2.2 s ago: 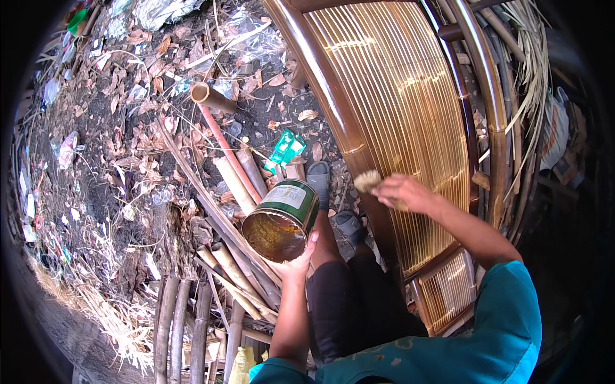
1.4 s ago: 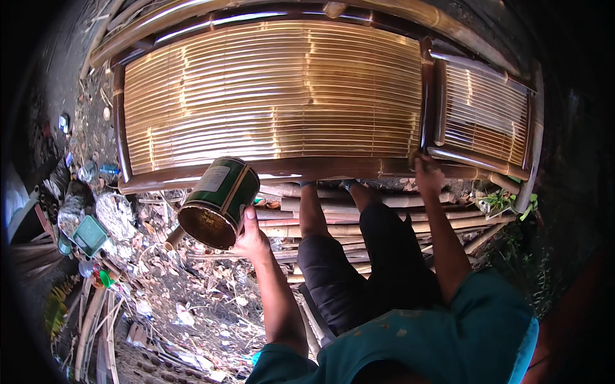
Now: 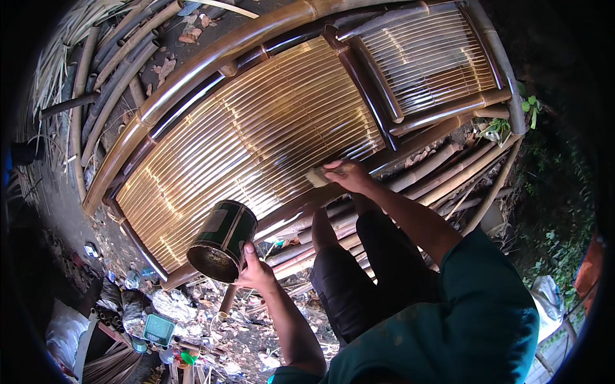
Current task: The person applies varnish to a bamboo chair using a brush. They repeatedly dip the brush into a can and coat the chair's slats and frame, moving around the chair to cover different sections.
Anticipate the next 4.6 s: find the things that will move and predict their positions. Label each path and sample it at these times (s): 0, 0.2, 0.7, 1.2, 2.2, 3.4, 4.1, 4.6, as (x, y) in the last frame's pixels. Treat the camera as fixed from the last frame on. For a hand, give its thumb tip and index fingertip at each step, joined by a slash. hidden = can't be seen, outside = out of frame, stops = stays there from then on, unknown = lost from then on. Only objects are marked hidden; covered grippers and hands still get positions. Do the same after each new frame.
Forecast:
green varnish can: (222, 240) (237, 222) (311, 183) (376, 139) (375, 142) (355, 121) (361, 111) (359, 118)
wooden-handled paintbrush: (325, 175) (390, 135) (390, 127) (434, 102) (413, 144) (447, 65) (470, 19) (480, 27)
left hand: (244, 243)/(221, 242) (261, 227)/(242, 224) (343, 187)/(289, 200) (398, 149)/(353, 134) (384, 167)/(351, 134) (385, 137)/(325, 118) (392, 125)/(329, 114) (391, 130)/(326, 126)
right hand: (326, 175)/(325, 168) (386, 136)/(385, 129) (391, 136)/(383, 129) (434, 98)/(426, 90) (401, 154)/(395, 137) (448, 65)/(444, 62) (461, 17)/(463, 20) (472, 25)/(472, 24)

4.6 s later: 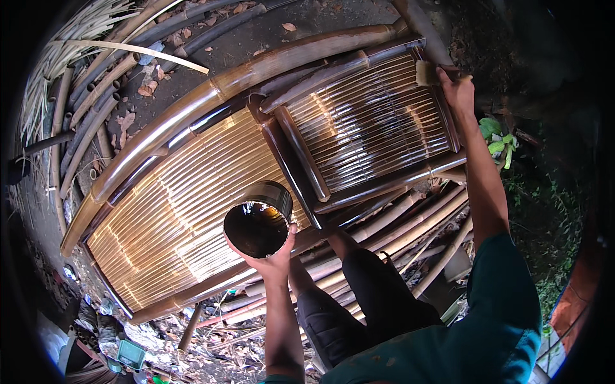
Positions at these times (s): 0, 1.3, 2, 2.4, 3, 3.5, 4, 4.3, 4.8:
green varnish can: (258, 220) (253, 235) (251, 234) (251, 237) (249, 244) (249, 241) (247, 244) (253, 235) (264, 226)
wooden-handled paintbrush: (438, 74) (337, 179) (313, 105) (301, 96) (296, 141) (312, 76) (377, 67) (377, 60) (361, 64)
left hand: (292, 230)/(226, 228) (286, 240)/(228, 245) (286, 239)/(224, 243) (285, 244)/(222, 246) (280, 252)/(225, 255) (281, 249)/(223, 251) (277, 251)/(222, 254) (283, 244)/(229, 245) (295, 236)/(237, 236)
right hand: (427, 73)/(428, 71) (338, 161)/(337, 156) (309, 114)/(312, 112) (299, 103)/(294, 97) (295, 147)/(292, 141) (308, 73)/(312, 71) (383, 71)/(375, 61) (392, 69)/(383, 60) (360, 71)/(359, 62)

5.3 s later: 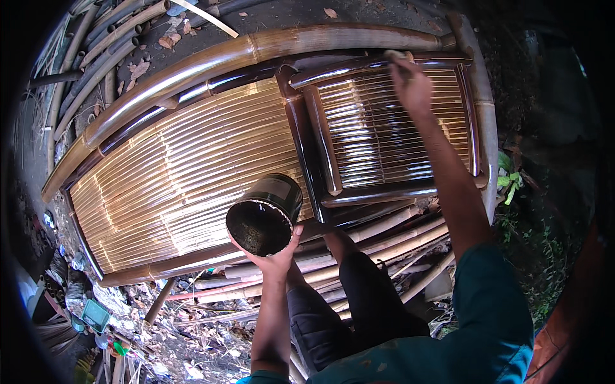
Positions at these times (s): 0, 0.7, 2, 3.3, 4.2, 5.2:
green varnish can: (264, 214) (261, 224) (267, 217) (397, 183) (373, 165) (365, 224)
wooden-handled paintbrush: (400, 64) (289, 103) (313, 221) (351, 217) (351, 215) (357, 239)
left hand: (299, 231)/(231, 220) (298, 240)/(228, 231) (291, 235)/(248, 208) (398, 211)/(382, 177) (379, 193)/(348, 168) (360, 245)/(365, 207)
right hand: (394, 67)/(398, 61) (284, 101)/(283, 94) (315, 230)/(312, 219) (354, 210)/(350, 206) (357, 210)/(355, 205) (355, 242)/(356, 235)

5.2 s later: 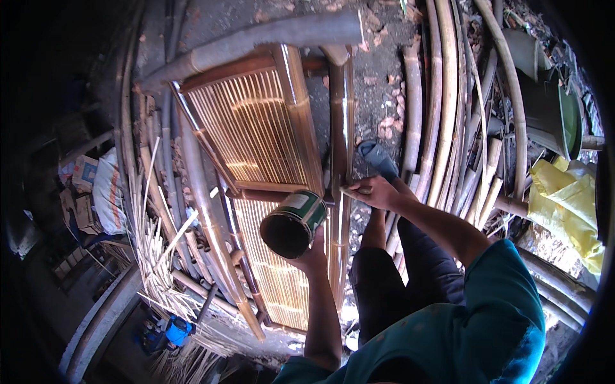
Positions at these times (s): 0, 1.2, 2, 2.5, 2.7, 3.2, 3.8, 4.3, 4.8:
green varnish can: (293, 224) (343, 378) (349, 284) outside outside outside (298, 65) (401, 101) (455, 103)
wooden-handled paintbrush: (356, 190) outside outside hidden hidden hidden (244, 26) (199, 57) (214, 59)
left hand: (316, 227)/(273, 228) (386, 370)/(297, 381) (414, 301)/(263, 255) outside outside outside/(157, 42) (298, 3)/(318, 128) (384, 54)/(421, 136) (439, 61)/(471, 127)
right hand: (355, 195)/(354, 187) outside outside unknown

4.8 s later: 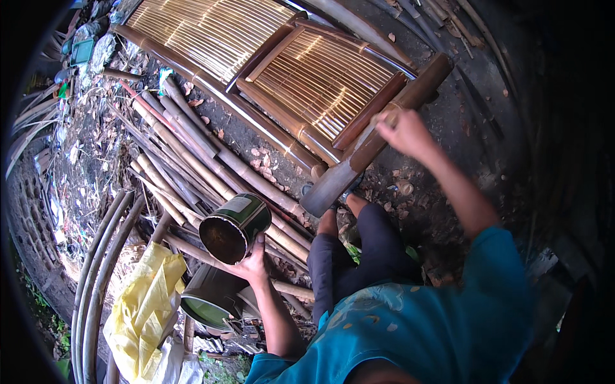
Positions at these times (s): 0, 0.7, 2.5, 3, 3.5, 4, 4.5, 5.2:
green varnish can: (235, 228) (213, 251) (247, 206) (249, 241) (257, 251) (264, 253) (281, 256) (287, 256)
wooden-handled paintbrush: (386, 120) (346, 172) (421, 74) (355, 120) (368, 110) (303, 169) (306, 178) (302, 178)
left hand: (258, 235)/(221, 229) (237, 257)/(195, 251) (271, 207)/(233, 213) (269, 238)/(243, 247) (276, 248)/(249, 257) (281, 249)/(261, 256) (296, 248)/(277, 262) (298, 251)/(283, 262)
right hand: (381, 120)/(386, 119) (335, 178)/(334, 170) (413, 72)/(415, 71) (362, 129)/(353, 130) (368, 113)/(365, 109) (305, 172)/(303, 171) (311, 183)/(311, 180) (307, 184)/(308, 178)

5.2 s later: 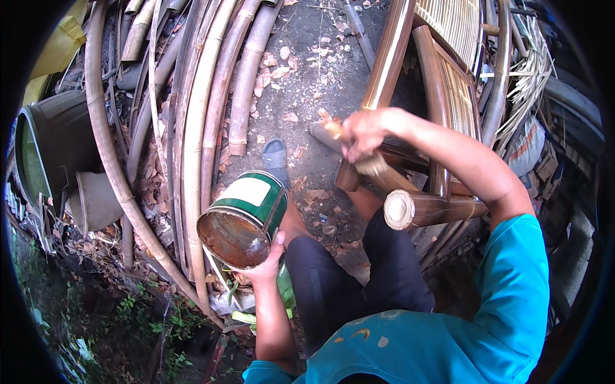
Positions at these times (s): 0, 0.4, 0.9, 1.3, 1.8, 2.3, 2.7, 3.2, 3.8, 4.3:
green varnish can: (243, 219) (243, 214) (241, 220) (237, 197) (285, 195) (295, 217) (301, 196) (290, 135) (280, 137) (261, 153)
wooden-handled paintbrush: (354, 148) (360, 121) (364, 154) (437, 137) (411, 247) (423, 247) (470, 227) (466, 206) (462, 184) (443, 220)
left hand: (282, 232)/(221, 219) (281, 228)/(215, 218) (282, 235)/(213, 218) (278, 222)/(208, 189) (299, 216)/(277, 192) (307, 230)/(286, 208) (307, 208)/(291, 185) (291, 145)/(279, 121) (288, 149)/(269, 122) (272, 162)/(250, 140)
right hand: (354, 160)/(354, 154) (355, 130)/(357, 124) (366, 163)/(370, 153) (430, 143)/(423, 134) (426, 254)/(423, 244) (418, 247)/(428, 245) (470, 228)/(475, 224) (489, 229)/(493, 225) (460, 182)/(466, 185) (445, 219)/(449, 221)

